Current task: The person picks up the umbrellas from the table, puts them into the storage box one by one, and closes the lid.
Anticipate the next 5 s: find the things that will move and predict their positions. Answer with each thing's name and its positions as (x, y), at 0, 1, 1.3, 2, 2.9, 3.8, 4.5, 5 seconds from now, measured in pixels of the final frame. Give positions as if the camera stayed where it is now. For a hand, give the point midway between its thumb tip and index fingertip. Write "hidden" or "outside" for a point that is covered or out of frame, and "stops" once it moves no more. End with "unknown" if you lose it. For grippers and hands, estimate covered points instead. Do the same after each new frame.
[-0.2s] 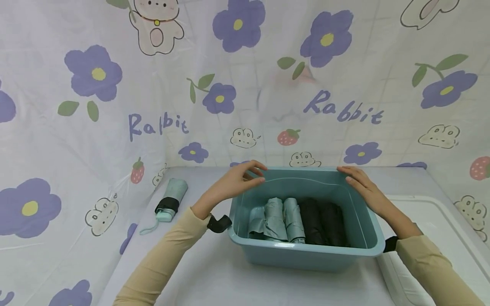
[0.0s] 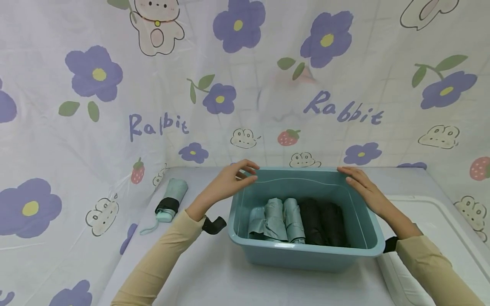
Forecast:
left hand: (261, 172) (233, 181) (228, 188) (211, 193) (197, 191) (194, 191) (192, 190) (197, 189)

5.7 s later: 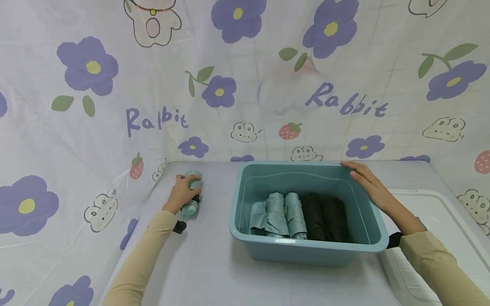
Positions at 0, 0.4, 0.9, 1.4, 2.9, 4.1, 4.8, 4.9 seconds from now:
light blue folded umbrella with black band: (191, 193) (196, 196) (204, 199) (210, 200) (213, 198) (217, 186) (224, 184) (224, 184)
left hand: (209, 181) (212, 183) (218, 184) (223, 185) (225, 183) (227, 168) (236, 165) (236, 165)

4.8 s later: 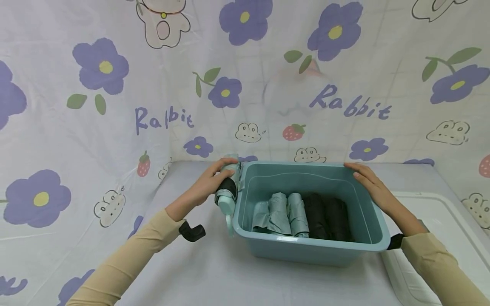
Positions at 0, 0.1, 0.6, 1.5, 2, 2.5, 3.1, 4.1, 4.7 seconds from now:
light blue folded umbrella with black band: (229, 182) (228, 182) (230, 179) (247, 186) (251, 192) (253, 199) (254, 201) (258, 207) (261, 213)
left hand: (240, 164) (240, 164) (244, 161) (261, 169) (267, 175) (271, 183) stops

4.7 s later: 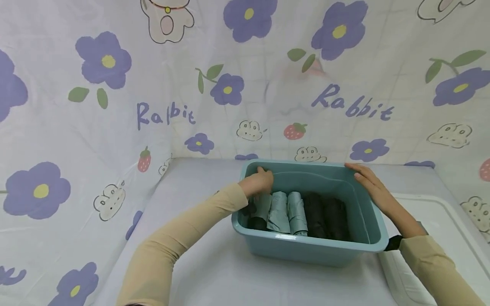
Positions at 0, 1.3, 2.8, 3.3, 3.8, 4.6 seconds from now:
white box lid with gray handle: (440, 252) (440, 252) (440, 252) (440, 252) (440, 252) (430, 245)
left hand: (272, 184) (280, 188) (259, 170) stops
right hand: (345, 167) (346, 167) (347, 167) (364, 175) (388, 193) (406, 221)

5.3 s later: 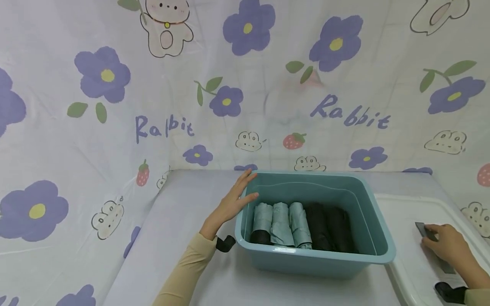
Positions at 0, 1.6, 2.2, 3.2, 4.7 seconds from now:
white box lid with gray handle: (435, 247) (449, 205) (438, 196) (397, 194) (357, 201)
right hand: (413, 226) (410, 182) (406, 184) (371, 186) (333, 193)

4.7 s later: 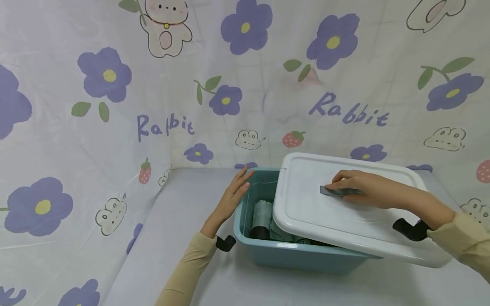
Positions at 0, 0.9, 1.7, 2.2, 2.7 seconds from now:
white box lid with gray handle: (351, 197) (325, 200) (307, 203) stops
right hand: (330, 190) (307, 193) (290, 197) (329, 181) (345, 180)

